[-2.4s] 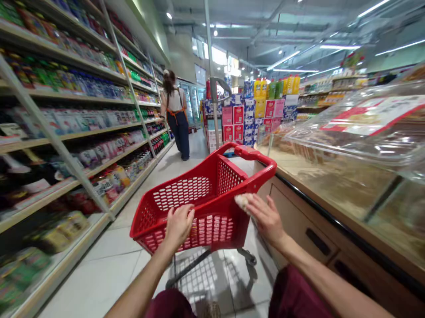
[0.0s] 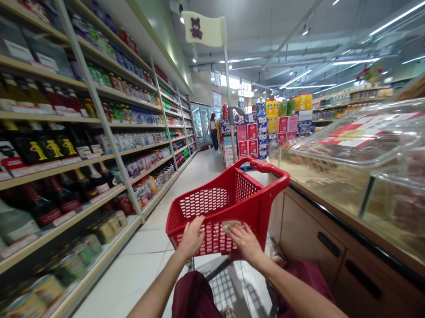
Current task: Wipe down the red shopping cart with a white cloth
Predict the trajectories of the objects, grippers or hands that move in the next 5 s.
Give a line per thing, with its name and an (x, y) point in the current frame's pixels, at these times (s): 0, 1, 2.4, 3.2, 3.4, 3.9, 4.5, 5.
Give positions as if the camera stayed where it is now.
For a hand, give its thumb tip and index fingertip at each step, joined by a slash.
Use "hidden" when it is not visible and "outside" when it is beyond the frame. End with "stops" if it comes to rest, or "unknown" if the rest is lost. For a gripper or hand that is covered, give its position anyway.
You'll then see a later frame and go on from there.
white cloth: (230, 227) (178, 240) (228, 227) (238, 229) (241, 209) (258, 216) (255, 188) (275, 177)
left hand: (199, 231)/(203, 217) (168, 242)/(173, 220) (208, 231)/(214, 215) (206, 232)/(209, 213) (205, 233)/(208, 214) (205, 236)/(208, 214) (205, 236)/(208, 215) (207, 239)/(210, 216)
right hand: (232, 233)/(224, 229) (184, 252)/(176, 245) (238, 226)/(229, 222) (242, 230)/(235, 225) (248, 221)/(242, 215) (267, 219)/(259, 215) (265, 195)/(256, 190) (276, 187)/(268, 181)

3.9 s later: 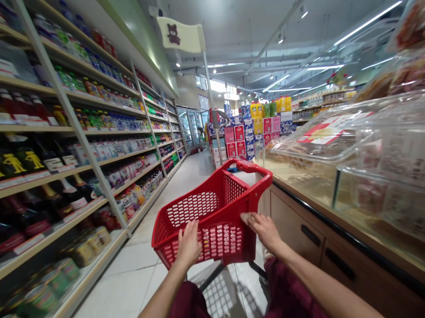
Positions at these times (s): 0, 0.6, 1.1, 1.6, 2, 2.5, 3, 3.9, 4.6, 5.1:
red shopping cart: (210, 217) (210, 217) (210, 219) (211, 221) (213, 219) (216, 220) (218, 219) (217, 215) (221, 214) (217, 215)
white cloth: (246, 217) (242, 190) (259, 178) (243, 191) (244, 190) (225, 209) (230, 205) (215, 213) (179, 237) (169, 242)
left hand: (194, 244)/(197, 221) (194, 244)/(197, 221) (197, 248)/(199, 222) (201, 249)/(200, 223) (204, 247)/(202, 222) (206, 249)/(205, 223) (205, 251)/(204, 225) (202, 235)/(202, 215) (174, 242)/(182, 229) (166, 248)/(173, 233)
right hand: (255, 220)/(248, 217) (252, 196)/(243, 191) (261, 187)/(253, 182) (250, 199)/(241, 191) (249, 198)/(241, 190) (235, 213)/(226, 206) (236, 211)/(227, 204) (220, 219)/(213, 205) (231, 215)/(226, 207) (238, 203)/(237, 201)

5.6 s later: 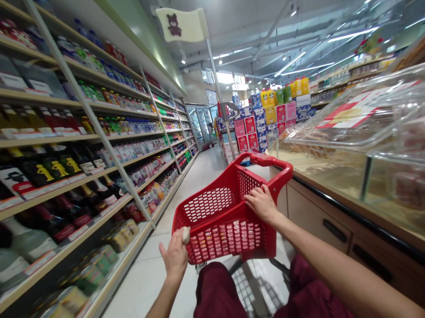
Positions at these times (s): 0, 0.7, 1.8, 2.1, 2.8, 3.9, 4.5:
red shopping cart: (228, 212) (224, 215) (224, 215) (226, 215) (225, 215) (227, 210) (233, 202)
white cloth: (185, 235) (219, 219) (235, 210) (229, 215) (221, 219) (198, 229) (237, 231)
left hand: (181, 242)/(186, 228) (211, 226)/(217, 213) (227, 218)/(234, 207) (220, 222)/(228, 210) (212, 227)/(220, 214) (191, 237)/(199, 225) (226, 236)/(236, 226)
right hand: (246, 202)/(245, 201) (250, 198)/(254, 191) (269, 182)/(266, 180) (259, 189)/(256, 186) (242, 205)/(238, 203) (253, 205)/(244, 194) (247, 216)/(238, 209)

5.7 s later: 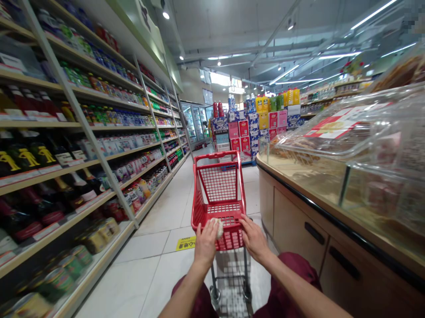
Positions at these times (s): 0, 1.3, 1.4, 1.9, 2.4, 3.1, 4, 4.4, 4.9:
red shopping cart: (218, 203) (223, 203) (223, 204) (224, 203) stops
white cloth: (219, 229) (232, 229) (227, 228) (212, 228) (212, 227) (239, 229) (238, 228) (248, 229) (236, 229)
left hand: (208, 235)/(217, 222) (220, 234)/(228, 223) (217, 234)/(225, 223) (207, 233)/(216, 221) (208, 232)/(215, 221) (230, 234)/(237, 224) (228, 233)/(235, 223) (240, 232)/(245, 222) (229, 230)/(234, 222)
right hand: (244, 231)/(238, 220) (249, 232)/(244, 220) (249, 233)/(243, 221) (250, 233)/(244, 222) (254, 233)/(249, 221) stops

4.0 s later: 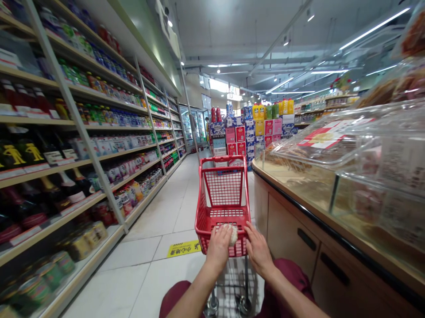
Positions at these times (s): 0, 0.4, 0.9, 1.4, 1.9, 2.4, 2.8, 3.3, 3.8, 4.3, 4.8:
white cloth: (232, 234) (242, 235) (230, 234) (222, 231) (221, 232) (219, 241) (236, 226) (236, 231) (244, 229) (236, 227) (227, 250)
left hand: (222, 239)/(229, 228) (234, 237)/(239, 227) (223, 236)/(228, 227) (218, 238)/(219, 224) (209, 244)/(219, 231) (215, 245)/(218, 227) (210, 244)/(216, 228) (212, 244)/(218, 230) (214, 244)/(221, 229) (216, 244)/(220, 223) (217, 243)/(221, 224)
right hand: (249, 239)/(243, 227) (248, 241)/(242, 227) (248, 240)/(242, 227) (227, 236)/(225, 228) (227, 231)/(223, 228) (224, 240)/(217, 228) (242, 223)/(235, 214) (237, 238)/(234, 225) (249, 235)/(239, 223) (247, 237)/(236, 225) (236, 258)/(227, 253)

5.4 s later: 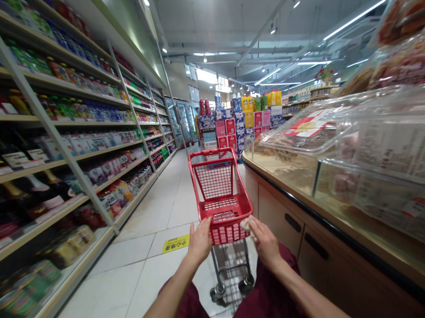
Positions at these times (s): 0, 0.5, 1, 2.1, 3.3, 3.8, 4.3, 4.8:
white cloth: (246, 224) (248, 231) (240, 223) (230, 221) (234, 219) (245, 217) (245, 218) (229, 220)
right hand: (255, 237)/(247, 226) (261, 237)/(250, 227) (242, 226)/(238, 210) (236, 230)/(226, 218) (245, 228)/(232, 216) (249, 225)/(240, 213) (250, 228)/(239, 214) (240, 232)/(228, 221)

